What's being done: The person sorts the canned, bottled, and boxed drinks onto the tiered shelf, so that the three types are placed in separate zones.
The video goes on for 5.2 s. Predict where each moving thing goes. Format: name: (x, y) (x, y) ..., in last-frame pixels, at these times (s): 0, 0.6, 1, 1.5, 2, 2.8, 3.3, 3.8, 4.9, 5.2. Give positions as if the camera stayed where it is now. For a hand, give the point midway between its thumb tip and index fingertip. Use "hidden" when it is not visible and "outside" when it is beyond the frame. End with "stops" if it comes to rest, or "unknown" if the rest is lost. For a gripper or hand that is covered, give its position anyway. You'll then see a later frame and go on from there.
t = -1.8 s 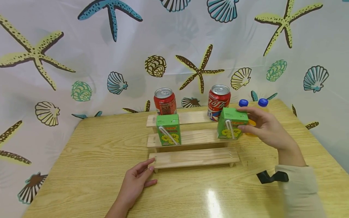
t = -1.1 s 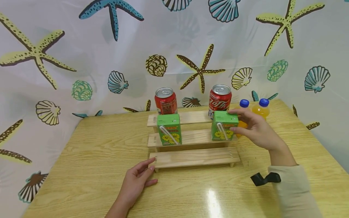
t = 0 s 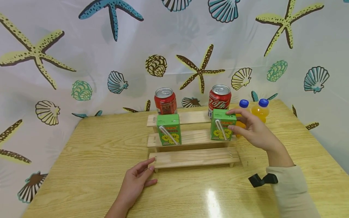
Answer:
right hand: (213, 119) (214, 119) (216, 118) (220, 117) (224, 118) (229, 120) (228, 122) (228, 123) (231, 124) (234, 123)

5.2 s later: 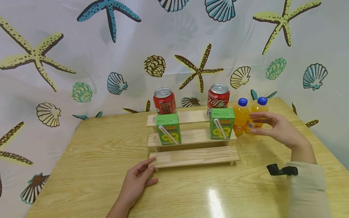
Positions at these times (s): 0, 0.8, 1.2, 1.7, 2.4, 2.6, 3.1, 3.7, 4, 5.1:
right hand: (233, 122) (240, 121) (242, 121) (246, 118) (246, 114) (246, 113) (245, 112) (242, 113) (241, 114) (239, 115)

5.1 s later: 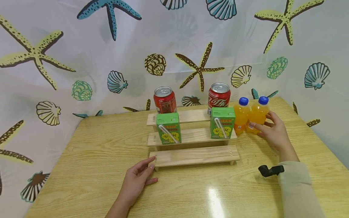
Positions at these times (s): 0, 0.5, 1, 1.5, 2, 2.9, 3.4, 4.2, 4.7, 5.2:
orange soda bottle with blue cap: (257, 116) (258, 116) (260, 114) (261, 112) (263, 109) (268, 102) (271, 99) stops
right hand: (240, 115) (241, 115) (243, 112) (243, 111) (245, 108) (249, 103) (251, 100) stops

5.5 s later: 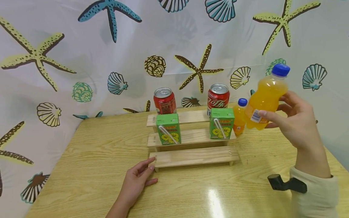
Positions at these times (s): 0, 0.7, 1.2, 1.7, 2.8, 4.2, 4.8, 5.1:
orange soda bottle with blue cap: (266, 99) (250, 104) (240, 108) (223, 117) (194, 134) (175, 150) (174, 147) (173, 147)
right hand: (246, 102) (233, 107) (224, 110) (210, 118) (183, 133) (165, 147) stops

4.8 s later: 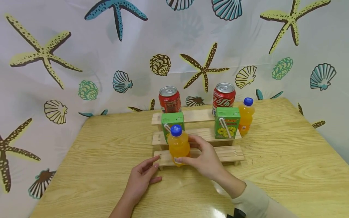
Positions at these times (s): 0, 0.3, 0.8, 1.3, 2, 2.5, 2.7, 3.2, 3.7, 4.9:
right hand: (170, 143) (171, 143) (172, 144) (174, 143) (179, 137) (185, 133) (187, 132) (196, 127) (206, 122) (225, 111)

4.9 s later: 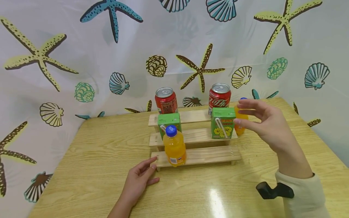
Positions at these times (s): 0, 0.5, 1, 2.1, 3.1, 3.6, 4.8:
right hand: (221, 111) (225, 109) (227, 108) (230, 107) (230, 107) (230, 108) (227, 111)

